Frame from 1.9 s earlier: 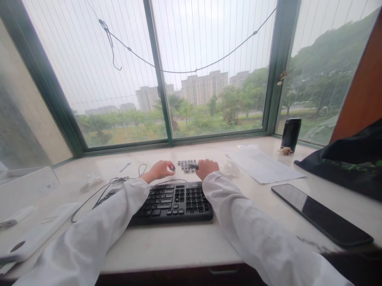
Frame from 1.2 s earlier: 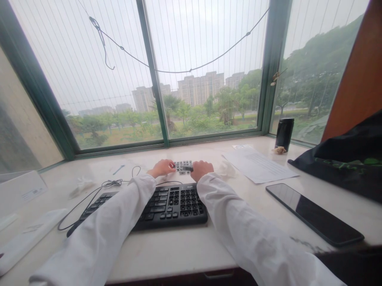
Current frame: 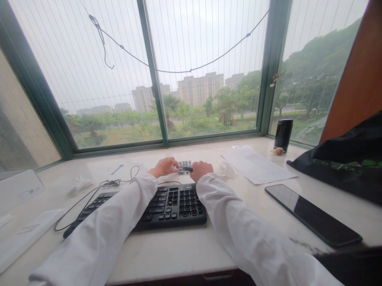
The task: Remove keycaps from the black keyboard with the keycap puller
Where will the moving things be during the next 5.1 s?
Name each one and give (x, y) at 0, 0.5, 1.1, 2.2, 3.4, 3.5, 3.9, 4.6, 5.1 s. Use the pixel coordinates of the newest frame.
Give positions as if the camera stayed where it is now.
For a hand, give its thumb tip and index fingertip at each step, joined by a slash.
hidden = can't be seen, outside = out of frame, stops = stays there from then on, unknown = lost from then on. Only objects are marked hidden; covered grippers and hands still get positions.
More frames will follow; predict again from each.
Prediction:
dark gray keycap puller: (190, 169) (190, 169) (191, 168) (190, 162) (177, 180) (177, 180) (179, 178) (171, 183) (176, 179)
left hand: (178, 170)/(178, 169) (178, 168)/(178, 168) (173, 169)/(172, 170) (168, 218)/(167, 208) (166, 212)/(170, 209) stops
right hand: (193, 171)/(194, 170) (193, 171)/(194, 170) (194, 171)/(195, 170) (180, 152)/(184, 167) (166, 174)/(173, 188) (166, 175)/(173, 189) (166, 173)/(174, 185) (158, 179)/(168, 192) (164, 176)/(172, 187)

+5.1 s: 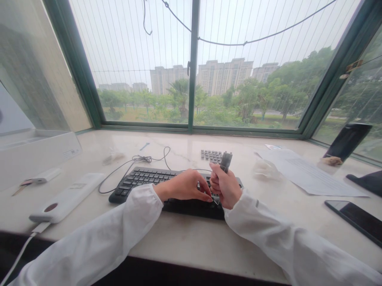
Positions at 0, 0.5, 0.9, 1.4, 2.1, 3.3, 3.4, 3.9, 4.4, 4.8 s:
dark gray keycap puller: (224, 168) (222, 169) (225, 166) (223, 173) (220, 184) (216, 175) (217, 175) (217, 174) (216, 172) (224, 160)
black keycap: hidden hidden hidden hidden hidden (203, 172) (204, 171) (205, 169) (202, 170) (199, 162)
left hand: (212, 201)/(210, 198) (212, 202)/(210, 197) (211, 201)/(210, 197) (210, 201)/(211, 197) (209, 198)/(203, 197) (206, 172)/(203, 173) (206, 172)/(202, 173) (206, 173)/(205, 169) (202, 172)/(201, 170) (201, 164)/(197, 163)

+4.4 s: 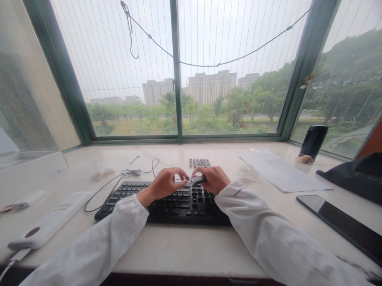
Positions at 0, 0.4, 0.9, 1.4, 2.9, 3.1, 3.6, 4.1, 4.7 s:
dark gray keycap puller: (201, 180) (210, 167) (209, 168) (208, 170) (211, 163) (220, 157) (227, 164) (219, 179) (212, 197)
black keycap: (187, 179) (186, 171) (191, 168) (190, 168) hidden hidden hidden hidden hidden
left hand: (187, 181)/(186, 179) (187, 173)/(185, 172) (191, 169)/(189, 168) (191, 169)/(189, 168) (202, 207)/(199, 199) (203, 218)/(200, 209) (203, 216)/(203, 213) stops
right hand: (199, 179)/(195, 175) (213, 170)/(215, 170) (212, 172)/(213, 171) (212, 173)/(212, 171) (205, 161)/(207, 171) (210, 153)/(214, 167) (212, 156)/(219, 172) (204, 171)/(213, 188) (195, 191)/(202, 208)

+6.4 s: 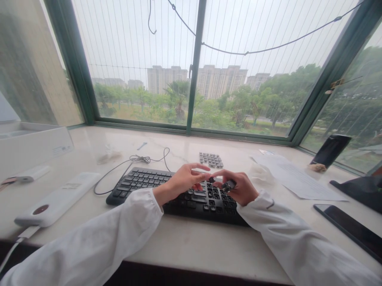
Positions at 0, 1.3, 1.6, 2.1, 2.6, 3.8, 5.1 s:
dark gray keycap puller: (229, 185) (223, 185) (217, 193) (228, 170) (232, 163) (230, 163) (237, 175)
black keycap: (211, 180) (213, 185) (208, 180) (201, 173) (207, 160) (206, 160) hidden
left hand: (212, 175)/(210, 171) (214, 189)/(211, 186) (211, 196)/(208, 192) (202, 175)/(198, 172) (207, 164)/(205, 162) (207, 163)/(205, 161) (214, 210)/(211, 210)
right hand: (215, 184)/(213, 178) (215, 186)/(213, 183) (213, 192)/(210, 188) (226, 168)/(223, 165) (236, 163)/(232, 163) (234, 164)/(231, 164) (223, 166)/(230, 184)

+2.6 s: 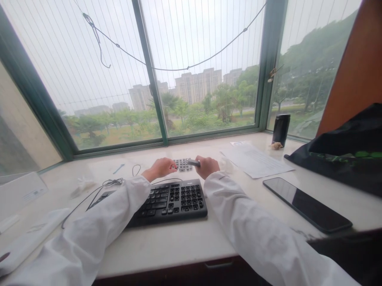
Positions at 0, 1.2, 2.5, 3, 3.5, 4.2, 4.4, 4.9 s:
dark gray keycap puller: (196, 164) (194, 164) (181, 176) (180, 181) (184, 178) (181, 178) (175, 188) (180, 196)
left hand: (177, 171)/(176, 169) (176, 170)/(176, 168) (171, 213)/(172, 213) (171, 213)/(171, 215) (170, 213)/(171, 215) (170, 213)/(173, 214) (169, 213)/(173, 212) (170, 213)/(169, 214)
right hand: (198, 163)/(197, 164) (196, 164)/(196, 165) (169, 171)/(180, 185) (169, 175)/(178, 190) (172, 173)/(181, 187) (169, 175)/(178, 188) (161, 186)/(169, 198) (161, 194)/(170, 206)

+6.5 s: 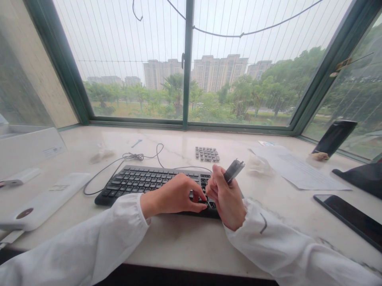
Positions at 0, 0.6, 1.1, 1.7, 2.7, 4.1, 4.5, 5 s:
dark gray keycap puller: (229, 175) (221, 186) (235, 211) (212, 173) (224, 157) stops
black keycap: (205, 203) hidden hidden (198, 179) (189, 161) (197, 157) stops
left hand: (205, 208)/(206, 203) (205, 208)/(202, 205) (205, 205)/(200, 204) (196, 181)/(200, 177) (189, 163)/(187, 162) (197, 159)/(196, 160) stops
right hand: (214, 167)/(218, 186) (203, 180)/(208, 197) (205, 197)/(217, 211) (200, 174)/(211, 182) (225, 158)/(223, 160) stops

